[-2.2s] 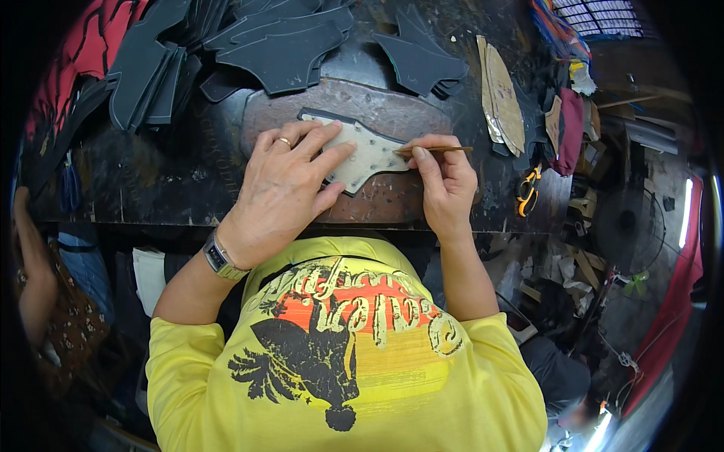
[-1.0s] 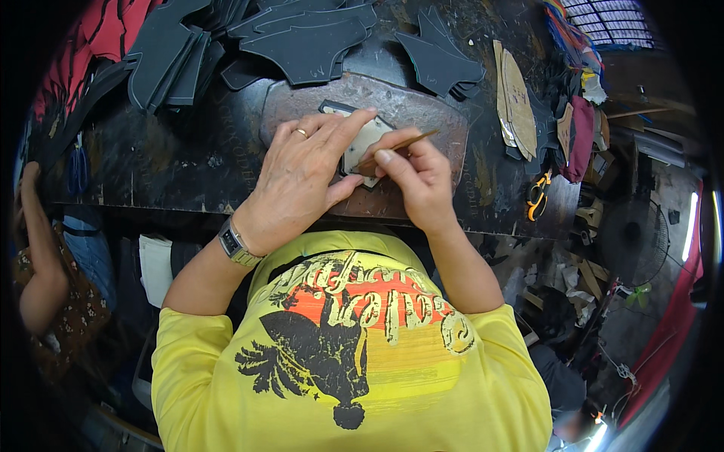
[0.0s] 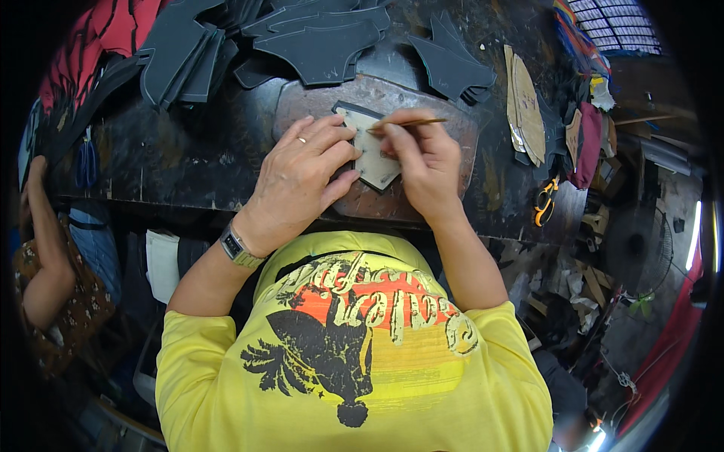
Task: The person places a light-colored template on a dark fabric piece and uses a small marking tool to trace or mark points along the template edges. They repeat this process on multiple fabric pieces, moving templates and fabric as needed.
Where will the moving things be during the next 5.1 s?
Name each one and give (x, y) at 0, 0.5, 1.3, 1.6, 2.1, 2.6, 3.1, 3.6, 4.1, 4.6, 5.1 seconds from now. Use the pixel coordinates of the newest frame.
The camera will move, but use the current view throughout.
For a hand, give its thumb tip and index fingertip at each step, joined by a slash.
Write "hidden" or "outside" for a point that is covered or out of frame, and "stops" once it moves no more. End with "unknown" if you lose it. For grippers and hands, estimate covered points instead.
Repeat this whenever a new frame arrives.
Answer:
light perforated template: (376, 147) (366, 148) (391, 151) (479, 112) (455, 120) (460, 134) (392, 143) (389, 147) stops
thin brown marking tool: (408, 123) (373, 112) hidden hidden hidden hidden (406, 120) (426, 134) (427, 136) (439, 137) (436, 131)
dark fabric piece: (364, 110) (364, 110) (420, 142) (386, 108) (322, 42) stops
dark fabric piece: (451, 69) (451, 69) (451, 69) (451, 69) (446, 69) (392, 143) (387, 113) stops
left hand: (347, 175)/(350, 155) (351, 173)/(348, 156) (369, 170)/(394, 106) (353, 96)/(365, 65) (416, 38)/(413, 16) (349, 106)/(360, 96) (375, 196)/(390, 160) (382, 212)/(398, 172) (384, 214)/(398, 173) (381, 216)/(399, 171) (376, 214)/(392, 165)
right hand: (388, 128)/(383, 125) (357, 118)/(357, 111) (424, 169)/(439, 156) (496, 144)/(501, 144) (475, 152)/(483, 130) (499, 156)/(502, 137) (423, 139)/(420, 115) (426, 146)/(422, 128) (427, 148)/(423, 130) (438, 147)/(441, 137) (437, 140)/(439, 137)

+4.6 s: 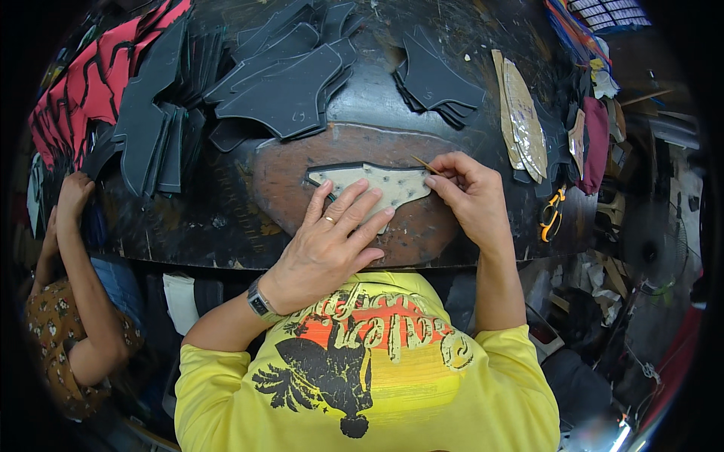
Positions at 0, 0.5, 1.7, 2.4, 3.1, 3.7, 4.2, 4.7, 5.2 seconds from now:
thin brown marking tool: (429, 167) (424, 162) (464, 172) (444, 197) (441, 188) (442, 195) (439, 174) (440, 161) (384, 173)
left hand: (374, 256)/(387, 212) (370, 255)/(380, 207) (363, 222)/(380, 189) (359, 223)/(377, 189) (360, 220)/(376, 188) (362, 221)/(380, 187) (362, 220)/(378, 187) (363, 223)/(379, 190) (363, 222)/(373, 193)
right hand: (428, 179)/(431, 167) (427, 171)/(429, 167) (453, 173)/(455, 161) (431, 189)/(424, 182) (431, 189)/(422, 183) (423, 197)/(413, 193) (427, 175)/(416, 173) (426, 161)/(418, 158) (375, 170)/(367, 163)

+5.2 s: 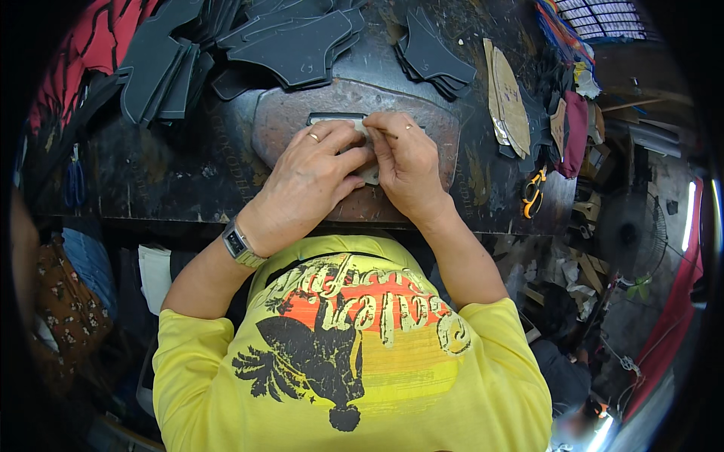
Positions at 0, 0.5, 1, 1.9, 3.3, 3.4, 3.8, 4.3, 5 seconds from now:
light perforated template: (369, 149) (362, 142) (359, 140) (357, 154) (423, 124) (423, 124) (422, 123) (474, 124) (350, 154)
thin brown marking tool: (382, 130) (395, 148) (385, 148) (378, 104) hidden hidden hidden hidden (370, 128)
dark fabric piece: (345, 115) (345, 115) (345, 115) (345, 115) (268, 53) (269, 59) (286, 47) stops
dark fabric piece: (436, 54) (436, 54) (436, 54) (436, 54) (436, 54) (436, 54) (436, 54) (414, 85) (335, 118)
left hand: (357, 179)/(370, 150) (323, 174)/(340, 148) (321, 176)/(340, 153) (324, 175)/(336, 155) (343, 91)/(345, 63) (365, 100)/(358, 76) (405, 40)/(395, 23) (390, 38)/(400, 29) (296, 136)/(312, 108)
right hand: (373, 127)/(366, 120) (380, 155)/(367, 158) (372, 149)/(362, 146) (354, 115)/(345, 111) (453, 137)/(455, 127) (451, 138)/(453, 129) (451, 138)/(452, 131) (489, 139)/(494, 131) (384, 145)/(384, 129)

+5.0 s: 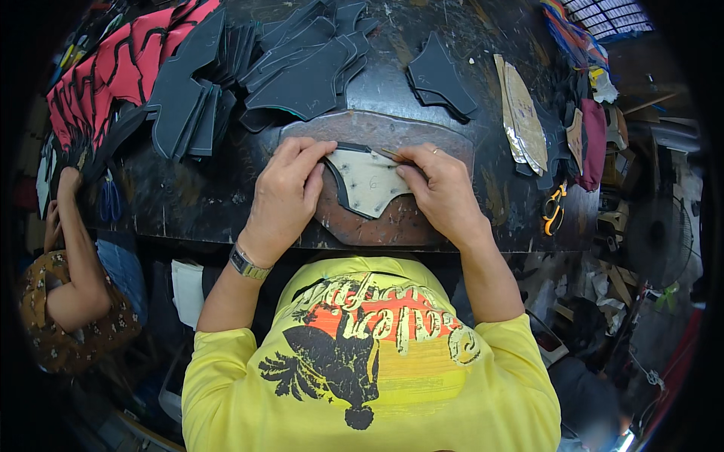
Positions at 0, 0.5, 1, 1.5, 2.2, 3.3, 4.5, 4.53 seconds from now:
thin brown marking tool: (387, 155) (381, 157) (381, 156) (379, 158) (427, 155) hidden (459, 170) (458, 170)
left hand: (317, 166)/(331, 140) (364, 218)/(373, 181) (359, 221)/(365, 189) (361, 223)/(365, 192) (360, 215)/(368, 189) (359, 215)/(375, 181) (356, 217)/(371, 189) (357, 217)/(371, 189)
right hand: (402, 171)/(400, 156) (395, 171)/(393, 157) (388, 171)/(388, 156) (388, 171)/(386, 159) (418, 172)/(419, 159) (410, 193)/(420, 163) (452, 170)/(445, 161) (448, 171)/(442, 162)

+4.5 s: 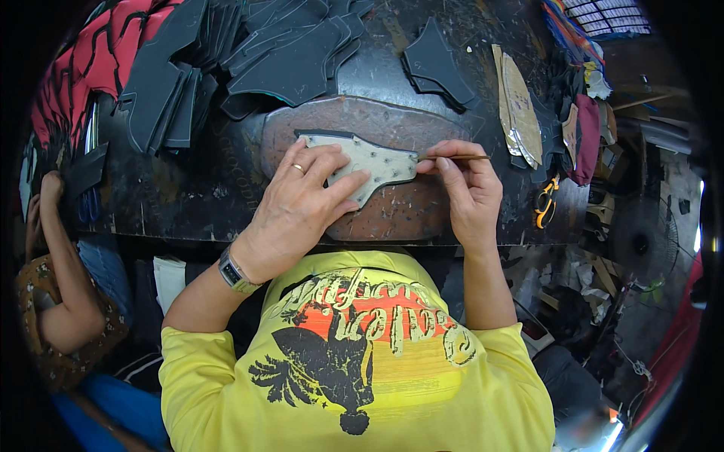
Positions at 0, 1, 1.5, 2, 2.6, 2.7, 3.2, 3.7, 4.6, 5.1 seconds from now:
light perforated template: (366, 165) (368, 157) (366, 158) (365, 157) (363, 156) (362, 156) (363, 156) (346, 153) (343, 165) (344, 164)
thin brown marking tool: (455, 157) (463, 155) (409, 188) (438, 165) (414, 150) (408, 161) (404, 130) (379, 162) (367, 134) (363, 121)
left hand: (347, 205)/(362, 176) (348, 199)/(362, 171) (351, 197)/(363, 169) (351, 196)/(365, 170) (352, 198)/(366, 170) (352, 198)/(366, 169) (354, 197)/(362, 170) (317, 195)/(326, 170) stops
right hand: (445, 158)/(438, 149) (436, 159)/(431, 153) (393, 180)/(387, 175) (407, 171)/(399, 164) (398, 151)/(392, 144) (393, 152)/(387, 146) (387, 139)/(379, 133) (361, 177)/(355, 176) (345, 145)/(340, 139) (338, 132)/(331, 126)

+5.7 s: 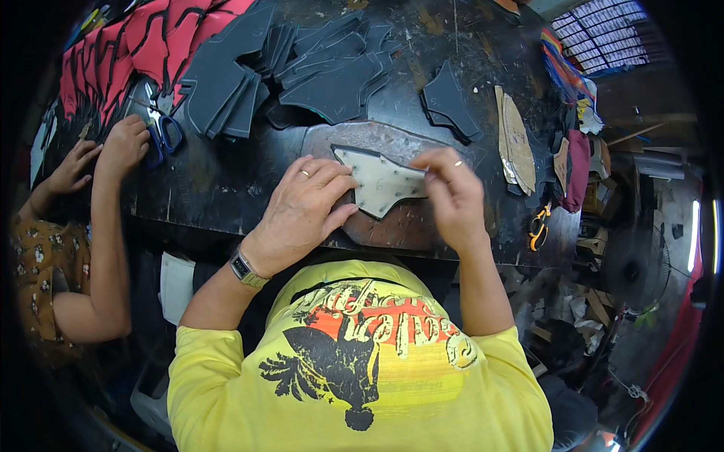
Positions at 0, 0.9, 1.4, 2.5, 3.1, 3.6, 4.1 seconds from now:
light perforated template: (379, 182) (442, 144) (485, 140) (516, 144) (510, 146) (388, 187) (392, 190)
dark fabric piece: (366, 151) (375, 130) (339, 91) stops
dark fabric piece: (449, 98) (449, 98) (455, 102) (444, 112) (407, 189) (378, 157) (378, 161)
left hand: (347, 209)/(354, 180) (350, 124)/(362, 97) (443, 97)/(463, 78) (435, 103)/(437, 85) (415, 154)/(416, 145) (349, 193)/(349, 172) (348, 185)/(355, 166)
right hand: (418, 178)/(412, 162) (470, 171)/(476, 167) (474, 175)/(491, 155) (513, 172)/(511, 163) (516, 177)/(517, 162) (420, 177)/(414, 163) (420, 182)/(415, 168)

